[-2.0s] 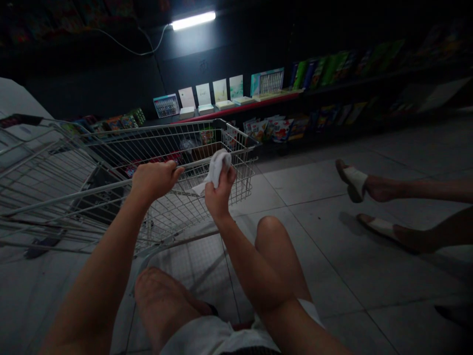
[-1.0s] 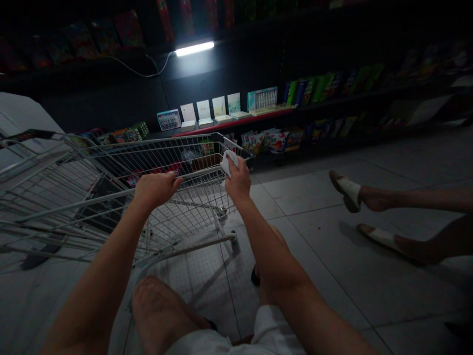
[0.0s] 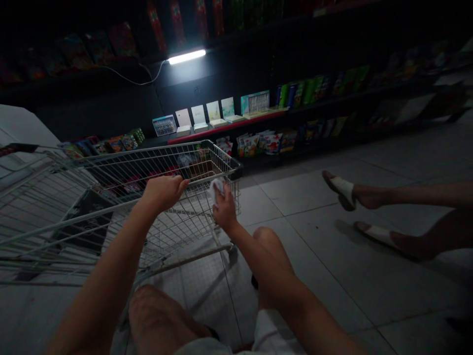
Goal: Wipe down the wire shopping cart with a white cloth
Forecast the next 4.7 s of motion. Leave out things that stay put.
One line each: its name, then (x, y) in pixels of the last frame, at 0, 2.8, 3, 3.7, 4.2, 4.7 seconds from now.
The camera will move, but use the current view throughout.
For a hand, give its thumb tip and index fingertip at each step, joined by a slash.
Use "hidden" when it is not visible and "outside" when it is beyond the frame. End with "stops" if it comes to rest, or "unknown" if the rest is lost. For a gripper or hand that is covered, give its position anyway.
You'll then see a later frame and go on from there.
wire shopping cart: (118, 207) (116, 217) (113, 215) (116, 218) (119, 216) (123, 206)
white cloth: (217, 188) hidden (222, 205) (236, 187) (230, 185) (222, 202)
left hand: (189, 182)/(180, 188) (205, 185)/(196, 187) (205, 186)/(197, 187) (209, 191)/(197, 195) (199, 211)/(186, 216) (197, 203)/(196, 197)

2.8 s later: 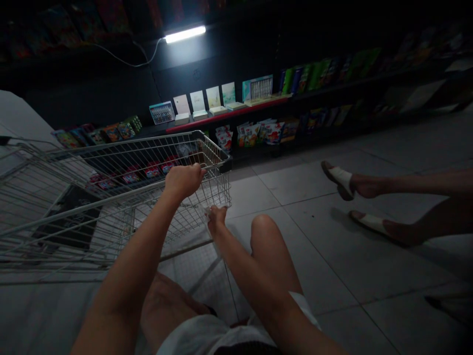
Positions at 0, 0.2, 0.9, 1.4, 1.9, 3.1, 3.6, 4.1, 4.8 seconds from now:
wire shopping cart: (115, 202) (111, 200) (114, 203) (117, 201) (121, 190) (132, 182) (137, 179) (141, 176) (144, 175)
white cloth: hidden (220, 192) (235, 173) (229, 172) (221, 188) (198, 188) (197, 210) (208, 221) (210, 217)
left hand: (204, 171)/(195, 174) (204, 172)/(196, 174) (208, 177)/(196, 181) (198, 196)/(185, 201) (196, 188)/(195, 182) (187, 189)/(183, 197) (184, 187)/(182, 192) (204, 187)/(194, 191) (199, 188)/(193, 194)

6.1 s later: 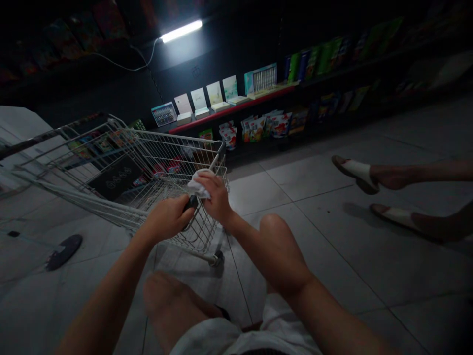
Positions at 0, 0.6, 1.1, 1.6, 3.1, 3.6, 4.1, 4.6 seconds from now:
white cloth: (200, 183) (199, 191) (210, 198) (215, 196) hidden (191, 258) (192, 248) (197, 218)
left hand: (193, 207)/(187, 213) (186, 211)/(181, 217) (193, 195)/(190, 197) (189, 197)/(186, 200) (186, 196)/(183, 198) (183, 197)/(181, 199) (183, 198)/(180, 201) (180, 202)/(177, 205)
right hand: (203, 191)/(195, 180) (199, 199)/(192, 186) (208, 205)/(207, 191) (214, 201)/(213, 189) unknown

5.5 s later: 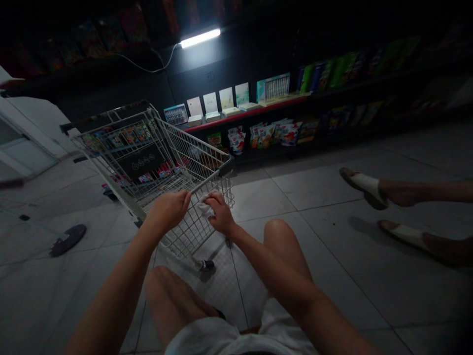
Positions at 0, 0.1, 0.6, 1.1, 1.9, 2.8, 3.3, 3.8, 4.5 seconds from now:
wire shopping cart: (159, 177) (159, 177) (160, 177) (154, 181) (155, 182) (153, 182) (152, 182) (154, 182) (149, 186)
white cloth: (207, 206) (223, 186) (221, 178) (216, 177) (214, 207) (209, 224) (214, 236) (214, 236) (222, 224)
left hand: (191, 195)/(185, 203) (191, 196)/(184, 205) (188, 200)/(179, 205) (165, 213)/(154, 225) (213, 186)/(209, 196) (214, 184)/(209, 193) (214, 185)/(209, 194) (214, 185)/(209, 193) (208, 193)/(197, 204)
right hand: (211, 206)/(206, 197) (218, 197)/(213, 187) (219, 190)/(214, 181) (220, 184)/(210, 173) (213, 210)/(214, 196) (208, 231)/(202, 216) (219, 244)/(212, 235) (218, 224)/(221, 226) (221, 226)/(219, 223)

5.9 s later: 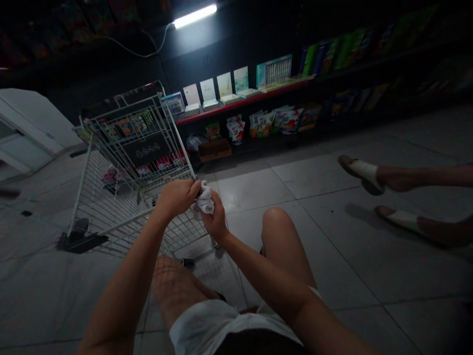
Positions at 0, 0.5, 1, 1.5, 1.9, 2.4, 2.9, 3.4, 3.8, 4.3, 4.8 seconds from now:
wire shopping cart: (142, 177) (142, 179) (141, 180) (144, 184) (148, 182) (160, 177) (172, 169) (181, 162) (186, 159) stops
white cloth: (205, 198) (223, 217) (214, 212) (215, 219) (202, 196) (215, 231) (198, 189) (190, 186) (199, 162) (203, 158) (203, 163)
left hand: (200, 181)/(192, 195) (205, 187)/(191, 196) (205, 187)/(190, 196) (201, 203)/(189, 214) (202, 212)/(187, 222) (195, 215)/(180, 227) (182, 214)/(170, 227) (187, 196)/(180, 206) (185, 208)/(177, 210) (177, 203)/(166, 201) (181, 190)/(173, 195)
right hand: (202, 205)/(203, 191) (219, 222)/(219, 216) (213, 216)/(211, 214) (209, 222)/(208, 217) (197, 206)/(196, 193) (213, 231)/(210, 225) (195, 194)/(188, 182) (193, 202)/(179, 194) (199, 174)/(185, 167) (206, 161)/(202, 153) (200, 169)/(198, 162)

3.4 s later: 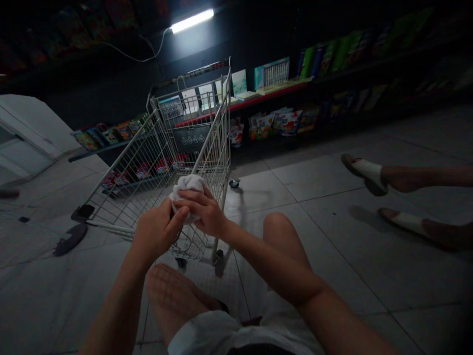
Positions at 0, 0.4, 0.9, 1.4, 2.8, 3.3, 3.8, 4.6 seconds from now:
wire shopping cart: (177, 170) (183, 167) (189, 165) (186, 164) (183, 169) stops
white cloth: (188, 194) (197, 168) (202, 163) (202, 169) hidden (181, 249) (173, 256) (198, 231)
left hand: (184, 205)/(177, 215) (182, 218)/(174, 220) (174, 212)/(162, 210) (178, 198)/(170, 203) (174, 197)/(168, 202) (175, 196)/(167, 204) (173, 197)/(167, 204) (180, 176)/(180, 185)
right hand: (191, 211)/(176, 204) (197, 181)/(183, 174) (204, 166)/(200, 158) (198, 175)/(196, 168) unknown

